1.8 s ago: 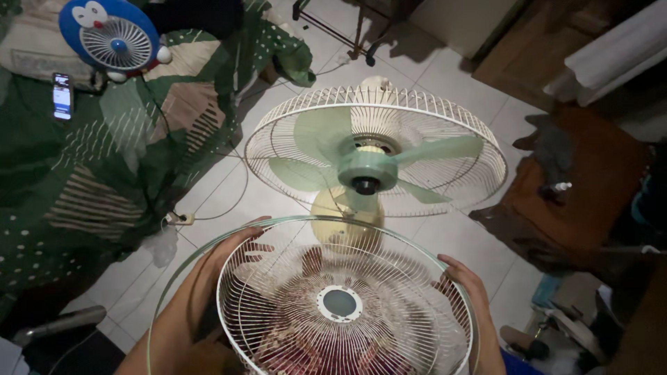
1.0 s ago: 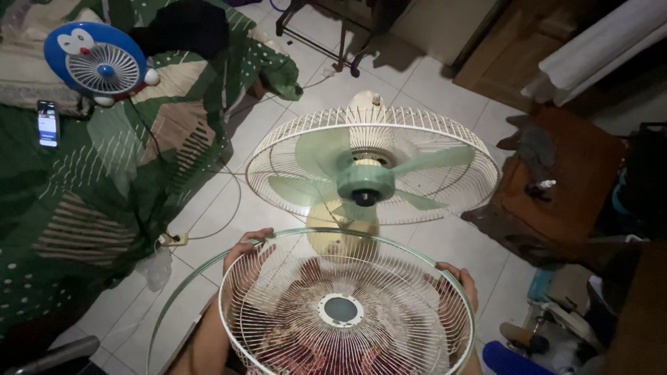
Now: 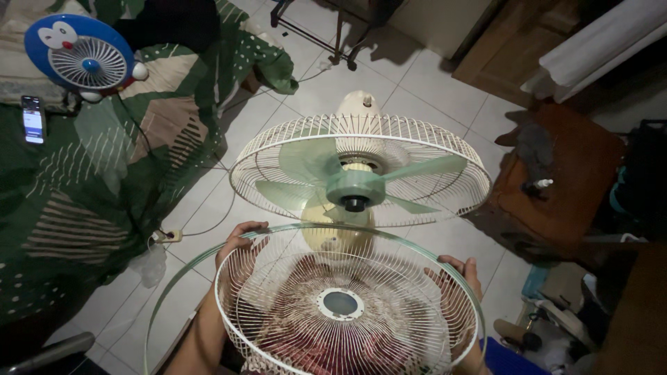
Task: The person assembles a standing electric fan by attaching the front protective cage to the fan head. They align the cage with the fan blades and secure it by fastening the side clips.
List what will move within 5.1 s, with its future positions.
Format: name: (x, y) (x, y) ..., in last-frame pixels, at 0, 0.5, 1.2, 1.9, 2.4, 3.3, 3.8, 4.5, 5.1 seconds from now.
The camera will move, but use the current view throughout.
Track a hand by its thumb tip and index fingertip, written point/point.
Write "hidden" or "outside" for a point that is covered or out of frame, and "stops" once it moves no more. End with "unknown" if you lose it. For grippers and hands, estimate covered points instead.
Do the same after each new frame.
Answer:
white wire front fan cage: (342, 303) (344, 299) (350, 284) (354, 277) (355, 282) (360, 269) (359, 274) (359, 289) (353, 304)
light green plastic rim band: (323, 225) (326, 232) (336, 236) (340, 237) (339, 242) (353, 240) (352, 245) (355, 242) (350, 254)
left hand: (247, 241)/(258, 224) (246, 240)/(257, 215) (246, 226)/(257, 210) (245, 226)/(259, 214) (246, 233)/(258, 218) (242, 221)/(254, 219) (239, 217)/(253, 209) (233, 223)/(255, 214) (248, 242)/(257, 224)
right hand: (473, 261)/(440, 262) (480, 255)/(446, 259) (479, 250)/(445, 250) (479, 236)/(455, 232) (481, 232)/(465, 230) (479, 230)/(465, 225) (478, 230)/(472, 218) (481, 253)/(460, 239) (476, 276)/(456, 261)

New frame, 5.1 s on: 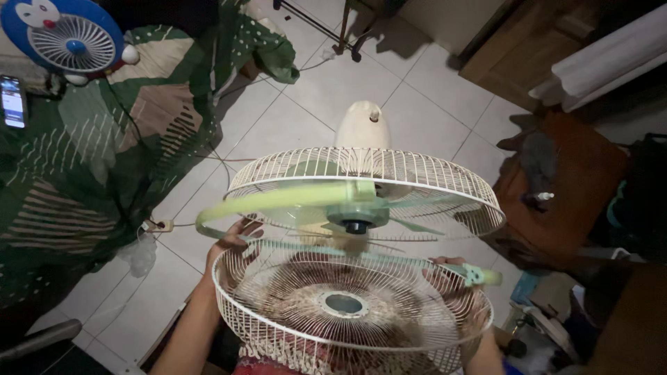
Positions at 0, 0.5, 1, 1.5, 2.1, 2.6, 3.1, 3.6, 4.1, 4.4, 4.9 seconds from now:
white wire front fan cage: (348, 304) (348, 304) (343, 275) (325, 218) (338, 259) (336, 314) (341, 274) (360, 240) (355, 243) (352, 237) (346, 204)
light green plastic rim band: (346, 253) (342, 257) (342, 271) (332, 280) (329, 284) (332, 280) (340, 280) (343, 300) (336, 314) (335, 307) (333, 303)
left hand: (242, 239)/(252, 220) (228, 230)/(231, 255) (218, 212)/(219, 233) (196, 210)/(208, 226) (212, 204)/(216, 223) (219, 218)/(210, 249) (227, 220)/(234, 231) (225, 217)/(231, 218) (209, 205)/(225, 211) (202, 195)/(220, 205) (178, 172)/(203, 179)
right hand: (473, 279)/(454, 262) (472, 255)/(441, 265) (457, 272)/(453, 261) (427, 265)/(427, 264) (403, 267)/(398, 267) (422, 259)/(404, 260) (456, 260)/(439, 252) (445, 267)/(449, 246) (478, 253)/(460, 234) (476, 252)/(462, 242) (492, 243)/(497, 228)

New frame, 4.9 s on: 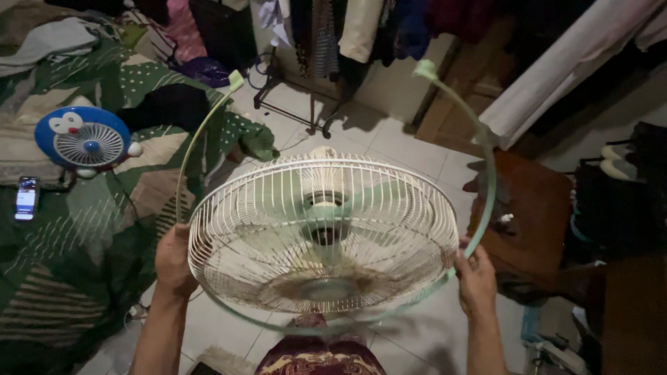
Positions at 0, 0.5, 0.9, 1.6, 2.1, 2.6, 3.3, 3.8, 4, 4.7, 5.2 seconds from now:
white wire front fan cage: (323, 237) (309, 238) (310, 232) (325, 256) (354, 303) (341, 287) (338, 275) (340, 280) (331, 284) (336, 258) (338, 258)
light green plastic rim band: (325, 330) (313, 335) (314, 329) (316, 309) (373, 315) (342, 336) (395, 314) (471, 249) (465, 220) (465, 206) (463, 203)
left hand: (181, 227)/(202, 232) (167, 233)/(191, 237) (170, 234)/(195, 233) (181, 248)/(196, 260) (201, 291)/(212, 297) (209, 263)/(216, 275) (209, 266)/(215, 266) (139, 259)/(212, 248) (256, 263)/(267, 261) (269, 211)/(268, 222) (272, 218)/(272, 207)
right hand: (458, 254)/(460, 242) (457, 240)/(445, 224) (443, 233)/(438, 219) (454, 252)/(453, 250) (455, 275)/(449, 266) (483, 259)/(472, 254) (485, 238)/(458, 247) (459, 242)/(454, 249) (453, 233)/(448, 239) (457, 215)/(452, 227) (455, 214)/(451, 223)

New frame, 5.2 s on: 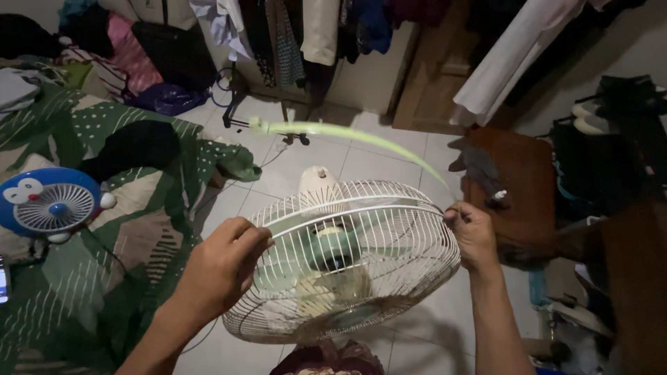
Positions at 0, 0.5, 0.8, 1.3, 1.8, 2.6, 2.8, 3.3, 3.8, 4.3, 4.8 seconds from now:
white wire front fan cage: (342, 274) (341, 276) (342, 275) (340, 277) (341, 275) (336, 276) (335, 274) (335, 274) (335, 278) (327, 291) (339, 330)
light green plastic rim band: (453, 196) (455, 192) (456, 191) (452, 195) (452, 198) (450, 199) (450, 198) (447, 199) (445, 192) (456, 210) (461, 255)
left hand: (269, 246)/(267, 235) (288, 237)/(289, 219) (317, 223)/(317, 223) (323, 234)/(319, 233) (320, 233)/(312, 229) (334, 226)/(327, 229) (333, 226)/(330, 226) (332, 223)/(327, 221) (149, 272)/(155, 261) (253, 287)/(280, 271) (275, 299)/(296, 291)
right hand: (448, 209)/(445, 218) (452, 214)/(447, 226) (453, 216)/(448, 225) (455, 219)/(449, 223) (449, 222)/(445, 224) (447, 215)/(443, 223) (447, 213)/(442, 221) (443, 213)/(441, 222) (445, 210)/(442, 219) (450, 225)/(444, 236) (473, 242)/(452, 257)

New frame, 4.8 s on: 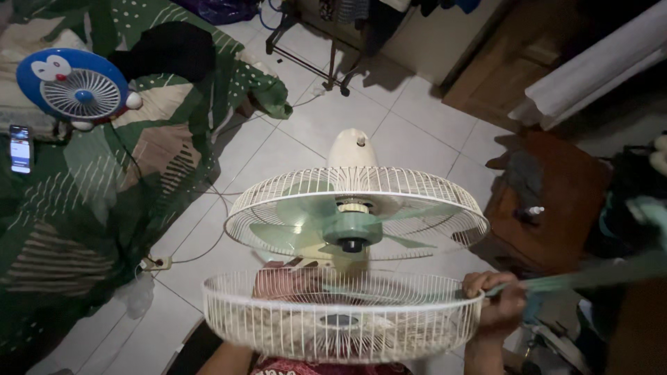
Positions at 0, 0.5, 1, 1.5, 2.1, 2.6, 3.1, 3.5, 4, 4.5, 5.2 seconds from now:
white wire front fan cage: (342, 317) (357, 343) (360, 351) (355, 353) (354, 355) (353, 354) (347, 353) (342, 347) (336, 324) (336, 320) (337, 341)
light green plastic rim band: (500, 289) (451, 295) (417, 269) (368, 271) (364, 263) (357, 270) (348, 276) (341, 293) (334, 281) (330, 279) (332, 274)
left hand: (282, 260)/(305, 256) (297, 282)/(312, 274) (305, 287)/(319, 276) (304, 257)/(313, 268) (294, 262)/(313, 268) (280, 267)/(296, 268) (244, 272)/(258, 287) (241, 259)/(253, 287) (237, 247)/(253, 276) (233, 247)/(250, 277) (240, 254)/(265, 269)
right hand: (521, 281)/(488, 286) (539, 289)/(510, 307) (503, 279)/(477, 276) (463, 273)/(445, 269) (464, 274)/(446, 274) (474, 281)/(453, 271) (471, 278)/(454, 262) (424, 283)/(413, 272) (426, 273)/(408, 280) (402, 281)/(392, 277) (406, 272)/(394, 275)

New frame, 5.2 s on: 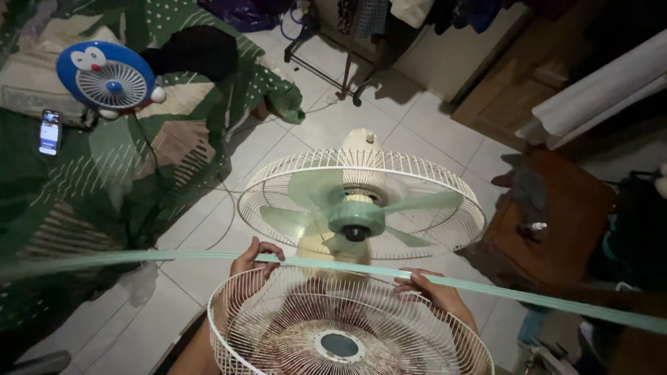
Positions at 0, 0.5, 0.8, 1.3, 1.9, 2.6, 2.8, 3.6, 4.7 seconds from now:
left hand: (255, 239)/(277, 256) (265, 254)/(283, 261) (267, 243)/(287, 250) (274, 237)/(292, 249) (273, 245)/(285, 249) (279, 245)/(286, 252) (283, 247)/(288, 250) (278, 254)/(281, 259) (284, 251)/(291, 264)

